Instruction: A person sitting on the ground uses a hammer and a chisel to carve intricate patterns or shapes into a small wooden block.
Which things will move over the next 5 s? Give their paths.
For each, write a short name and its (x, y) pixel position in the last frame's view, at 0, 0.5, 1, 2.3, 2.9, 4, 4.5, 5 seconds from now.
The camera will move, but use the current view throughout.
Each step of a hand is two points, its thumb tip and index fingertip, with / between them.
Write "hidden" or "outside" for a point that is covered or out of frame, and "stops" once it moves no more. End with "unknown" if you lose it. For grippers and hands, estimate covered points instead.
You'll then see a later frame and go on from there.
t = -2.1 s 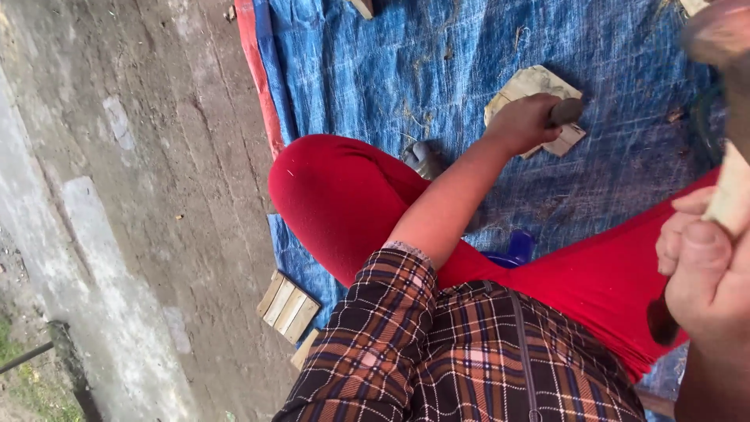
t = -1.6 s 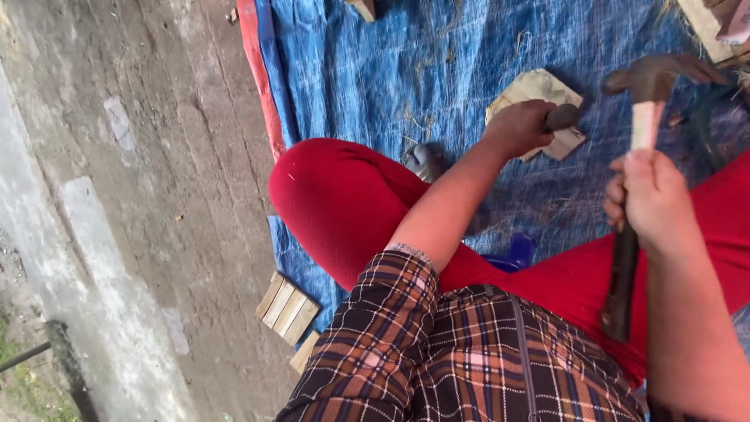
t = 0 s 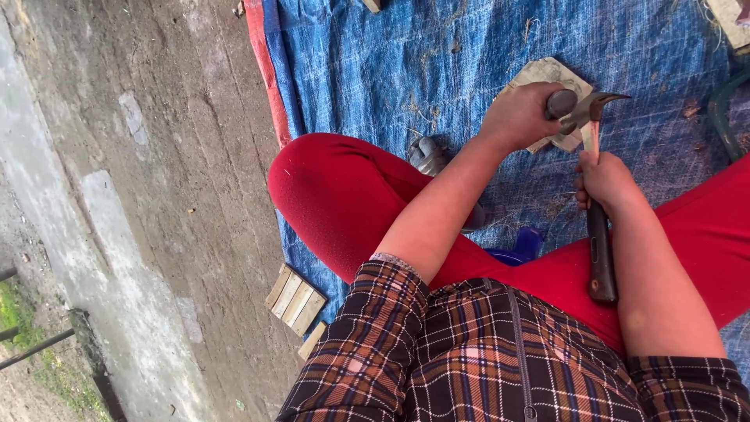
claw hammer with black grip: (594, 182) (595, 180) (596, 180) (654, 174) (632, 167) (649, 172) (659, 166) (635, 176)
left hand: (561, 126)/(564, 107) (555, 124)/(562, 103) (558, 125)/(561, 106) (543, 123)/(556, 94) (543, 129)/(559, 104) (553, 132)/(567, 107) (553, 129)/(576, 98) (551, 133)/(563, 114)
right hand: (586, 155)/(578, 172) (586, 156)/(577, 172) (587, 155)/(579, 172) (638, 165)/(632, 165) (618, 186)/(625, 180) (634, 192)/(641, 194) (647, 187)/(663, 189) (624, 199)/(643, 197)

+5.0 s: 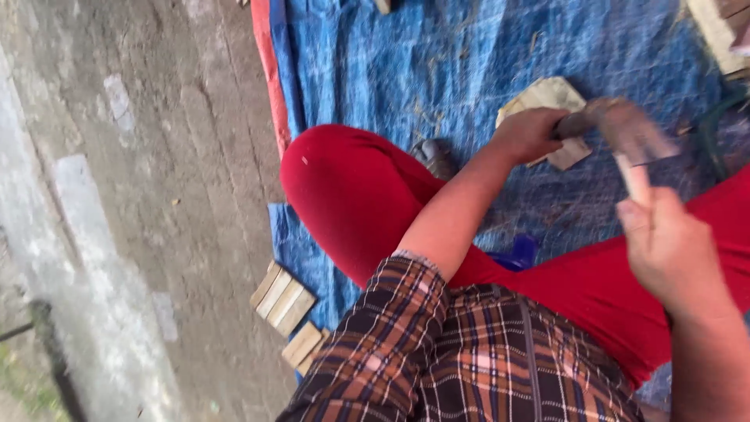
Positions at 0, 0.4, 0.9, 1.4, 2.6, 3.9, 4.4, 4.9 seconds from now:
claw hammer with black grip: (640, 190) (652, 197) (671, 202) (634, 204) (597, 212) stops
dark-handled chisel: (565, 127) (564, 129) (565, 126) (551, 112) (544, 114) (555, 137) (533, 115) (549, 129)
left hand: (554, 145)/(566, 128) (553, 148)/(569, 129) (553, 144)/(571, 124) (549, 133)/(552, 109) (562, 129)/(546, 113) (563, 151)/(548, 133) (554, 130)/(537, 112) (564, 138)/(551, 124)
right hand: (630, 211)/(647, 210) (628, 213)/(642, 207) (649, 216)/(663, 189) (623, 189)/(616, 200) (580, 190)/(577, 205) stops

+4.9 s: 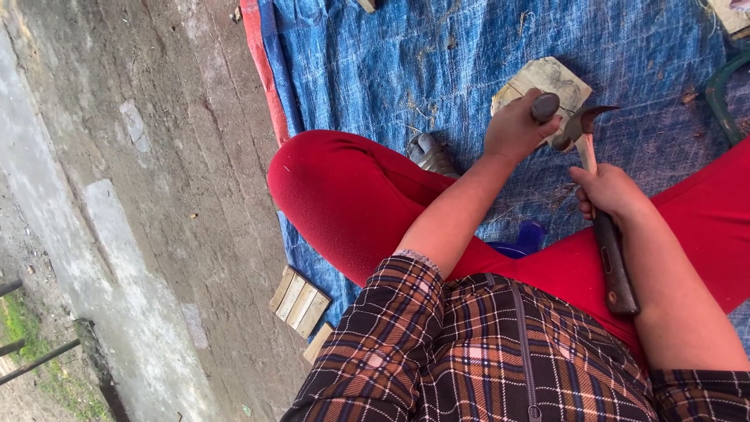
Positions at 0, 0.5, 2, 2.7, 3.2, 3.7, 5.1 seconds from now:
claw hammer with black grip: (595, 190) (597, 191) (707, 181) (593, 163) (599, 162) (590, 165) (596, 194)
dark-handled chisel: (541, 110) (538, 105) (545, 109) (543, 116) (545, 112) (542, 115) (548, 86)
left hand: (557, 119)/(543, 105) (557, 110)/(537, 104) (554, 123)/(543, 106) (552, 130)/(546, 112) (551, 128)/(548, 107) (549, 131)/(544, 114) (560, 105)/(551, 73)
right hand: (576, 171)/(579, 189) (576, 170)/(580, 187) (680, 203)/(673, 168) (585, 182)/(607, 184) (587, 183)/(606, 169) (580, 183)/(594, 179) (581, 171)/(585, 196)

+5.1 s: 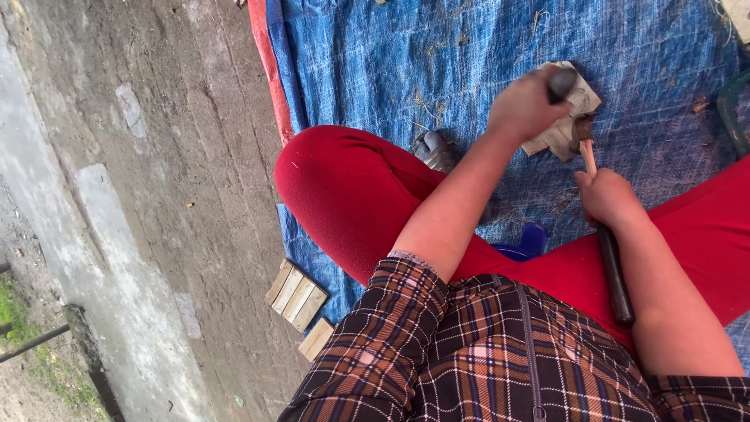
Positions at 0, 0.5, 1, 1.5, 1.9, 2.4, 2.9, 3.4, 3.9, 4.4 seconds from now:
claw hammer with black grip: (598, 199) (596, 199) (596, 201) (595, 201) (596, 201) (606, 195) (606, 182) (610, 181) (638, 188) (631, 189)
dark-handled chisel: (555, 89) (545, 84) (549, 85) (552, 87) (553, 87) (552, 102) (550, 108) (551, 109) (555, 109) (560, 110)
left hand: (566, 108)/(559, 76) (556, 99)/(544, 74) (558, 100)/(549, 75) (560, 101)/(552, 71) (560, 103)/(553, 74) (553, 122)/(561, 98) (550, 127)/(558, 102) (552, 128)/(557, 106) stops
right hand: (584, 176)/(587, 201) (582, 176)/(587, 201) (580, 178)/(586, 202) (579, 178)/(584, 204) (578, 178)/(584, 204) (590, 170)/(589, 193) (594, 188)/(605, 180) (594, 195)/(593, 186) (617, 208)/(609, 204) (616, 209)/(609, 197)

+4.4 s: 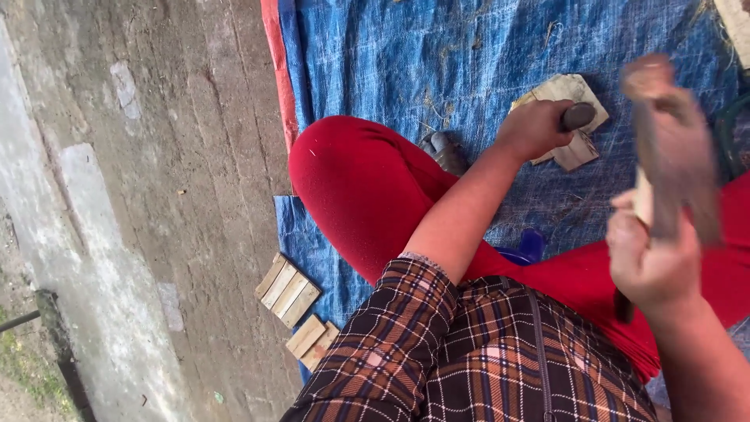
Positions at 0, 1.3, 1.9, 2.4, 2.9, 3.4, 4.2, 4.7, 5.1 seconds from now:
claw hammer with black grip: (645, 199) (639, 200) (602, 205) (597, 210) (602, 230) (598, 209) (728, 192) (721, 233) (651, 179)
dark-handled chisel: (571, 118) (572, 119) (583, 117) (508, 94) (602, 152) (536, 88) (557, 109) stops
left hand: (563, 140)/(573, 117) (564, 136)/(570, 119) (583, 135)/(571, 122) (509, 85)/(499, 87) (600, 159)/(605, 149) (552, 97)/(540, 84) (562, 120)/(558, 97) stops
right hand: (628, 217)/(621, 205) (635, 200)/(616, 203) (596, 178)/(584, 196) (588, 183)/(580, 204) (592, 177)/(581, 198) (588, 179)/(579, 200) (696, 217)/(678, 192) (738, 227)/(704, 193) (641, 183)/(629, 181)

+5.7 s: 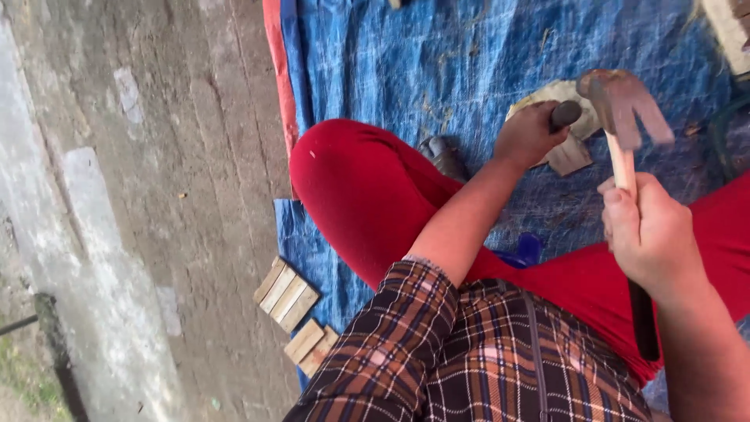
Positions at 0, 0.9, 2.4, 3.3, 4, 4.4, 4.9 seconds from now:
claw hammer with black grip: (626, 188) (594, 217) (593, 214) (594, 214) (683, 173) (604, 185) (605, 184)
dark-handled chisel: (559, 118) (553, 112) (497, 107) (532, 92) (553, 107) (557, 107) (558, 111)
left hand: (564, 131)/(562, 111) (556, 134)/(554, 115) (490, 90)/(485, 95) (548, 95)/(533, 88) (566, 114)/(554, 99) (568, 119)/(553, 107) (571, 120)/(555, 110)
right hand: (617, 194)/(610, 192) (583, 193)/(577, 216) (586, 188)/(580, 212) (585, 187)/(578, 208) (678, 172)/(658, 166) (594, 189)/(595, 193) (595, 182)/(589, 194)

